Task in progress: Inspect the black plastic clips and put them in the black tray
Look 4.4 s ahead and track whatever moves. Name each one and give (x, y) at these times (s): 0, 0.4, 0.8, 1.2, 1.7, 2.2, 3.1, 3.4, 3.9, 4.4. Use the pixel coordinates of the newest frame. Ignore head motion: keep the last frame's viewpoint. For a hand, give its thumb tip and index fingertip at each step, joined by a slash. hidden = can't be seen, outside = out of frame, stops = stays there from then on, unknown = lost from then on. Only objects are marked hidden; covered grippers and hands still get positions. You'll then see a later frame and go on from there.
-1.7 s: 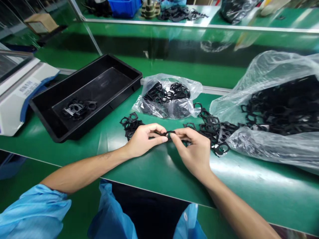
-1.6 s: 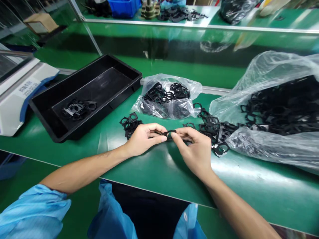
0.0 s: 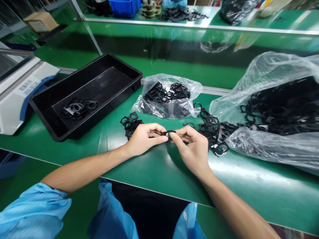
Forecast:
black plastic clip: (169, 135) (169, 135) (168, 134) (166, 133) (167, 131) (166, 135) (167, 129) (154, 139) (83, 106) hidden
left hand: (171, 139)/(165, 135) (167, 134)/(166, 134) (168, 133)/(166, 130) (168, 131)/(163, 130) (165, 131)/(162, 129) (161, 134)/(163, 135) (163, 128)/(167, 128) (148, 137)/(150, 133) (94, 106)/(96, 104) (155, 130)/(158, 126)
right hand: (170, 132)/(173, 138) (170, 132)/(175, 137) (169, 131)/(174, 134) (169, 132)/(172, 133) (168, 135)/(171, 132) (171, 135)/(170, 135) (164, 129)/(170, 127) (157, 141)/(159, 136) (184, 132)/(182, 128) (189, 132)/(186, 125)

